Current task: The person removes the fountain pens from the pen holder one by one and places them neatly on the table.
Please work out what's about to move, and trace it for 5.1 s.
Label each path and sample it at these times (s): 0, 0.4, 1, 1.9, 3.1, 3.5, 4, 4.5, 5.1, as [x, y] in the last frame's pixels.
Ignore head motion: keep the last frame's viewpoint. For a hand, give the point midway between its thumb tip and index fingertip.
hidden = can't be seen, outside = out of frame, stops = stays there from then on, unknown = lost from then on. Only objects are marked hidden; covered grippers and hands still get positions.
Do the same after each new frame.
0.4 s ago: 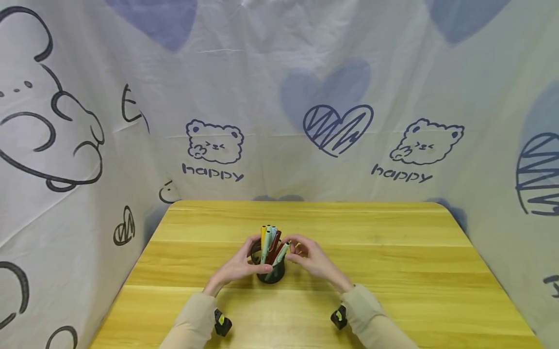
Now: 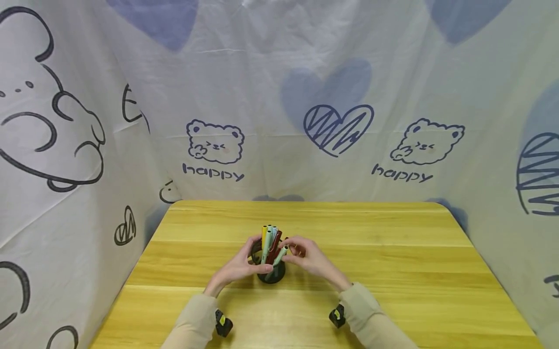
pale green fountain pen: [278, 260] [278, 259] [286, 252] [318, 248] [324, 275] stops
right hand: [279, 249] [278, 248] [291, 238] [330, 233] [318, 260] stops

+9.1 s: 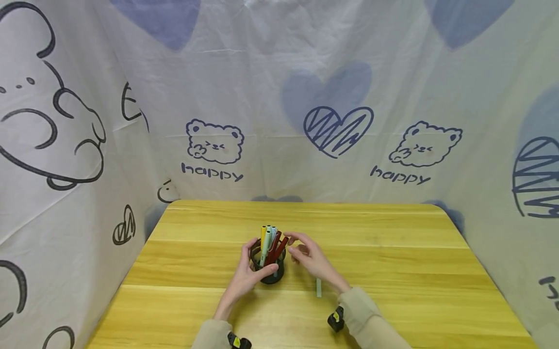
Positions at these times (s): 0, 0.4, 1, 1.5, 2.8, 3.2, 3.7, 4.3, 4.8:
dark red fountain pen: [278, 254] [278, 255] [279, 254] [278, 255] [298, 241] [302, 240] [313, 245] [324, 258] [330, 265]
right hand: [284, 238] [281, 242] [280, 245] [280, 243] [302, 227] [299, 232] [308, 234] [317, 245] [324, 252]

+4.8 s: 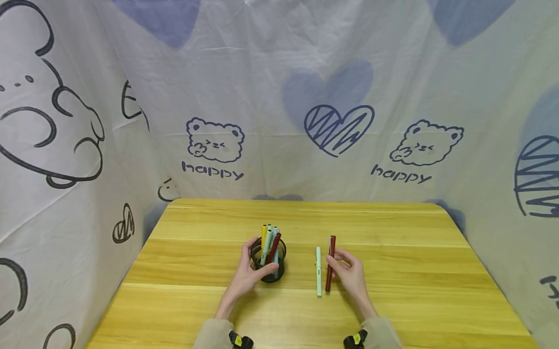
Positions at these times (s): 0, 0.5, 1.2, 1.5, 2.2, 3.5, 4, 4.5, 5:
dark red fountain pen: [330, 264] [332, 271] [333, 276] [333, 276] [332, 275] stops

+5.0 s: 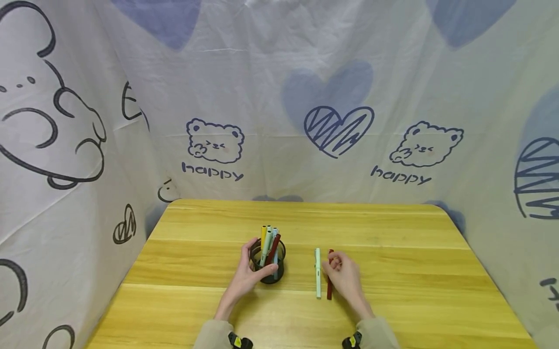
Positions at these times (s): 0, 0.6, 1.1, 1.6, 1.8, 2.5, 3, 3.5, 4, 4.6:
dark red fountain pen: [273, 253] [273, 253] [273, 253] [273, 254] [274, 255] [275, 255] [281, 249] [290, 244] [299, 237] [310, 237]
right hand: [321, 256] [285, 239] [279, 237] [278, 239] [276, 241] [277, 241] [287, 234] [297, 230] [309, 225] [317, 225]

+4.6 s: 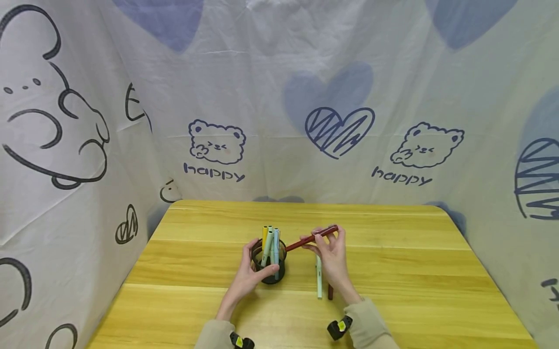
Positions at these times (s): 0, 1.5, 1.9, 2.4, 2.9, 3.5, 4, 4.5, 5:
dark red fountain pen: [312, 238] [344, 261] [347, 265] [349, 271] [348, 275] [348, 278] stops
right hand: [318, 225] [339, 242] [343, 248] [343, 254] [342, 257] [342, 260] stops

